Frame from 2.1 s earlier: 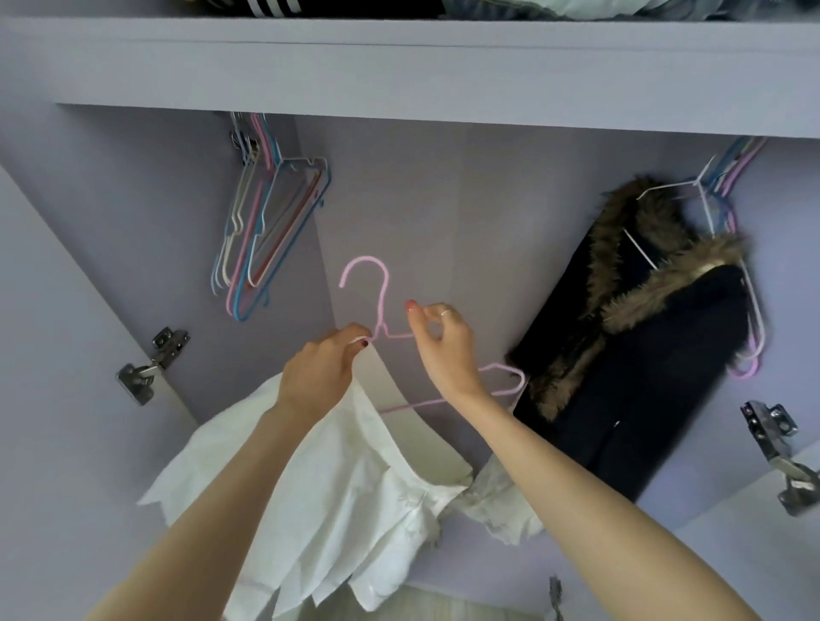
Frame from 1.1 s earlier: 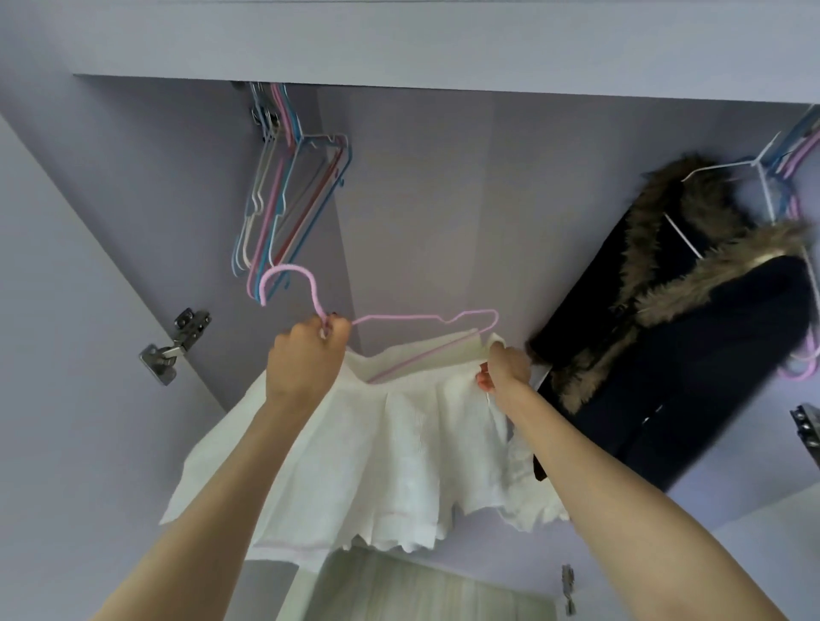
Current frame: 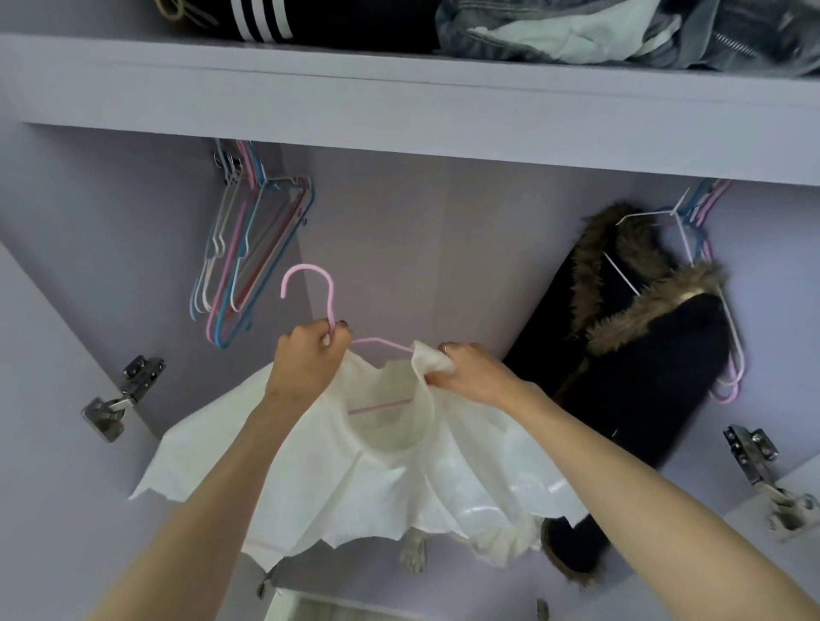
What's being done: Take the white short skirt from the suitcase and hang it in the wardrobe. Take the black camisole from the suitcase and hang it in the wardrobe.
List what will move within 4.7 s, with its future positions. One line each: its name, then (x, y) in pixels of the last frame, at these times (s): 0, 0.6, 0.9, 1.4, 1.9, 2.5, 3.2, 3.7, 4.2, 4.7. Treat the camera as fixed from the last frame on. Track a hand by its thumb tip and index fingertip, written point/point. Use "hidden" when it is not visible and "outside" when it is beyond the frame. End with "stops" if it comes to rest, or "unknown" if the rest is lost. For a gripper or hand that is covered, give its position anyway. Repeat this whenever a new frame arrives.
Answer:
white pleated short skirt: (378, 461) (408, 435) (425, 436) (503, 467) (585, 420) (577, 368) (589, 383) (582, 364) stops
pink clothes hanger: (346, 346) (428, 320) (433, 316) (510, 327) (656, 237) (673, 213) (700, 227) (675, 239) stops
left hand: (335, 322)/(326, 353) (348, 348)/(335, 337) (341, 334)/(338, 339) (384, 358)/(391, 327) (522, 241)/(572, 151) (495, 235)/(565, 139) (500, 299)/(538, 218) (510, 567)/(523, 523) outside outside
right hand: (423, 377)/(444, 375) (490, 341)/(519, 361) (517, 348)/(540, 363) (577, 383)/(595, 396) (677, 336)/(666, 326) (676, 286)/(675, 285) (689, 352)/(690, 355) outside outside outside

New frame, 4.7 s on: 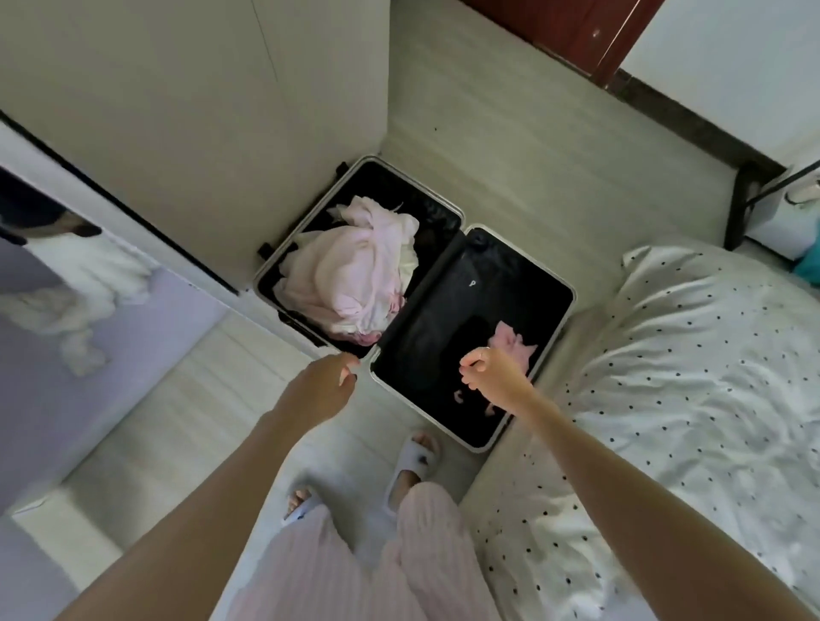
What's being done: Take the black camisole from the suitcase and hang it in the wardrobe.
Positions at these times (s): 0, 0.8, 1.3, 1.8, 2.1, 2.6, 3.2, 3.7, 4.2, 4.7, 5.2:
black camisole: (471, 352) (465, 349) (459, 355) (446, 319) (440, 277) (309, 339) outside outside outside hidden hidden
left hand: (353, 373)/(359, 360) (410, 351)/(415, 346) (421, 348)/(426, 344) (415, 324)/(418, 315) (391, 283)/(392, 269) (243, 316)/(257, 314) outside unknown
right hand: (460, 367)/(458, 366) (465, 356)/(485, 339) (466, 361)/(473, 365) (474, 319)/(471, 315) (459, 256)/(454, 254) (309, 242)/(301, 261) outside outside unknown

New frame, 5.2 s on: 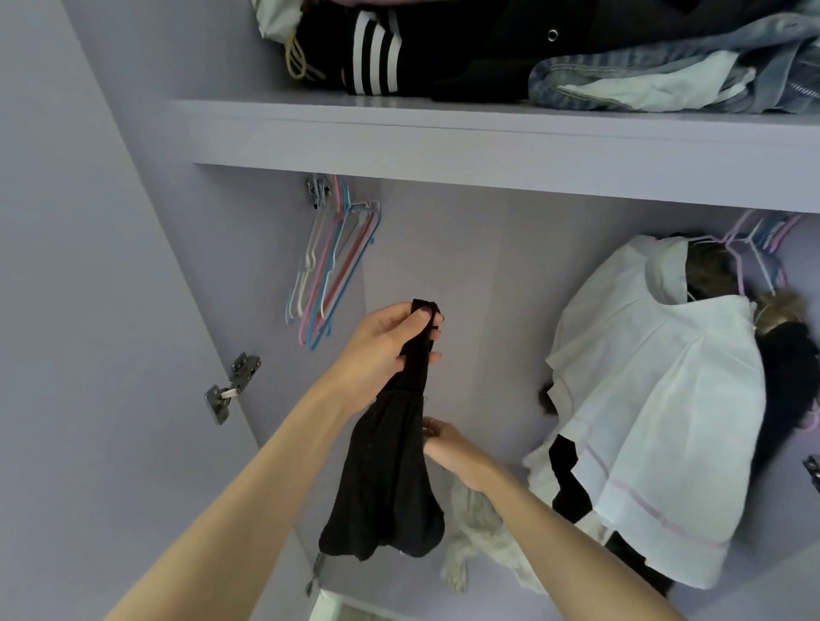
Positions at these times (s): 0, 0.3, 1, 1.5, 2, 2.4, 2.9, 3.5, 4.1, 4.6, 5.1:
black camisole: (387, 467) (375, 456) (412, 431) (390, 503) (355, 472) (294, 484) (250, 455) (260, 448) (318, 474) (355, 515) (352, 507)
white wire hanger: hidden hidden hidden hidden hidden hidden (334, 245) (372, 233) (453, 284) (471, 417) (479, 454)
left hand: (427, 316)/(445, 322) (370, 290)/(387, 293) (311, 312)/(331, 308) (306, 351)/(331, 368) (338, 405)/(352, 413) (298, 370)/(298, 386) (263, 352)/(256, 368) (278, 347)/(271, 364) (321, 370)/(335, 389) (361, 426)/(352, 429) (350, 427)/(343, 423)
right hand: (407, 437)/(402, 425) (396, 439)/(392, 437) (475, 436)/(497, 463) (457, 429)/(472, 448) (360, 351)/(345, 370) (348, 327)/(339, 338) (321, 268)/(324, 279) (376, 251)/(360, 242) (444, 299)/(453, 324) (503, 380)/(479, 394) (511, 403)/(505, 431)

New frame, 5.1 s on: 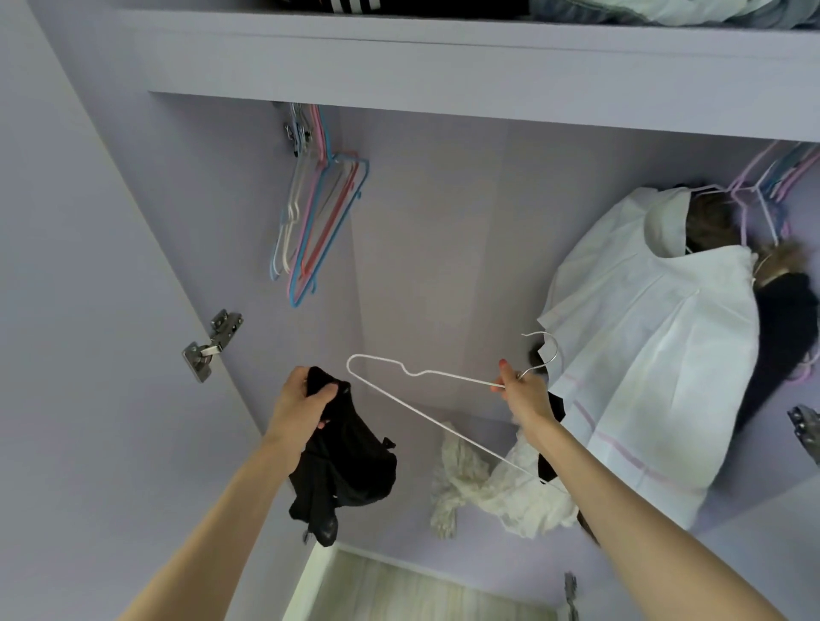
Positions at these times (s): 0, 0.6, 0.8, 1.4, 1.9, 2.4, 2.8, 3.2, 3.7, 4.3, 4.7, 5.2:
black camisole: (340, 461) (357, 470) (353, 462) (416, 426) (404, 455) (410, 410) (458, 406) (586, 370) (609, 301) (618, 317) (621, 324) (645, 359)
white wire hanger: (468, 410) (446, 418) (435, 426) (446, 366) (404, 393) (414, 364) (509, 337) (641, 294) (677, 228) (726, 217) (710, 225) (722, 263)
left hand: (336, 384)/(329, 379) (353, 446)/(364, 411) (324, 418)/(343, 390) (332, 423)/(351, 412) (375, 423)/(390, 410) (412, 420)/(420, 399) (457, 349)/(462, 329) (488, 224)/(530, 143) (501, 193)/(555, 96) (503, 191)/(554, 95) (527, 218)/(556, 116) (568, 434)/(573, 392)
right hand: (501, 360)/(494, 387) (454, 355)/(444, 386) (442, 364)/(435, 393) (507, 316)/(499, 333) (435, 305)/(437, 321) (418, 344)/(413, 350) (514, 327)/(498, 331) (652, 305)/(623, 295) (697, 209)/(669, 213) (743, 226)/(728, 244) (731, 262)/(709, 269) (722, 470)/(708, 444)

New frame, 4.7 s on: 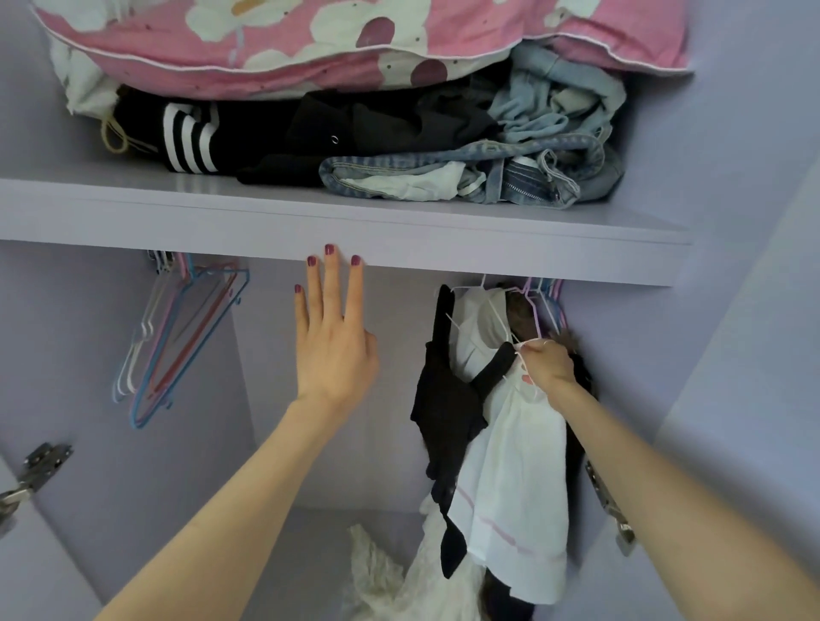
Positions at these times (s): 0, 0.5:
black camisole: (448, 410) (438, 445)
white wire hanger: (489, 327) (471, 363)
left hand: (343, 332)/(348, 258) (382, 528)/(392, 484)
right hand: (523, 349)/(512, 355) (515, 536)/(511, 512)

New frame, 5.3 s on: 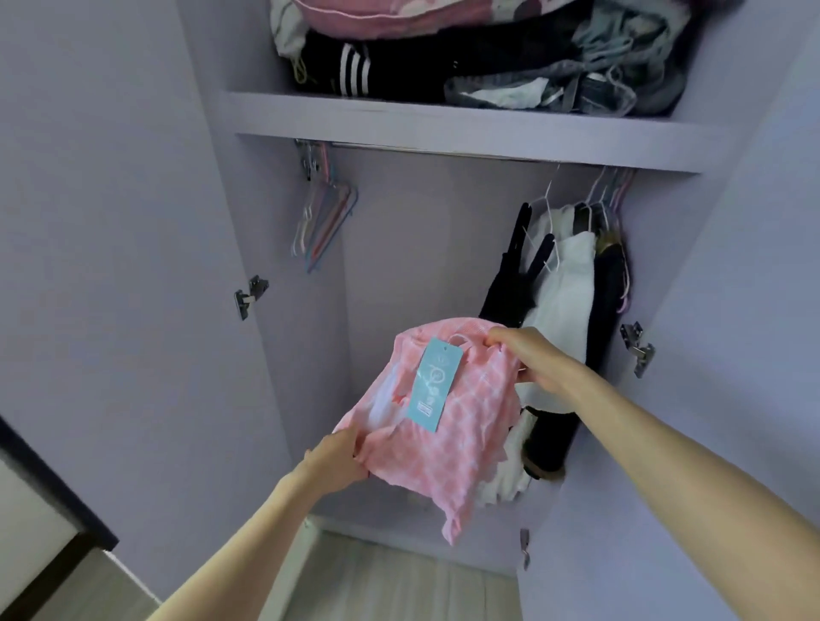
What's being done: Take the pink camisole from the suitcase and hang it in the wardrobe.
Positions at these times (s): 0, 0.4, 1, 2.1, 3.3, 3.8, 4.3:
pink checked camisole: (442, 416) (434, 339) (367, 306) (350, 306) (350, 317) (343, 303) (345, 317)
left hand: (368, 470)/(363, 439) (331, 343)/(344, 339) (344, 294)/(347, 293) (338, 266)/(341, 272) (317, 278)/(346, 264) (326, 254)/(327, 257) (331, 276)/(330, 283)
right hand: (485, 344)/(482, 347) (481, 293)/(478, 299) (399, 274)/(398, 281) (371, 276)/(358, 282) (375, 272)/(371, 275) (356, 266)/(351, 264) (353, 253)/(342, 253)

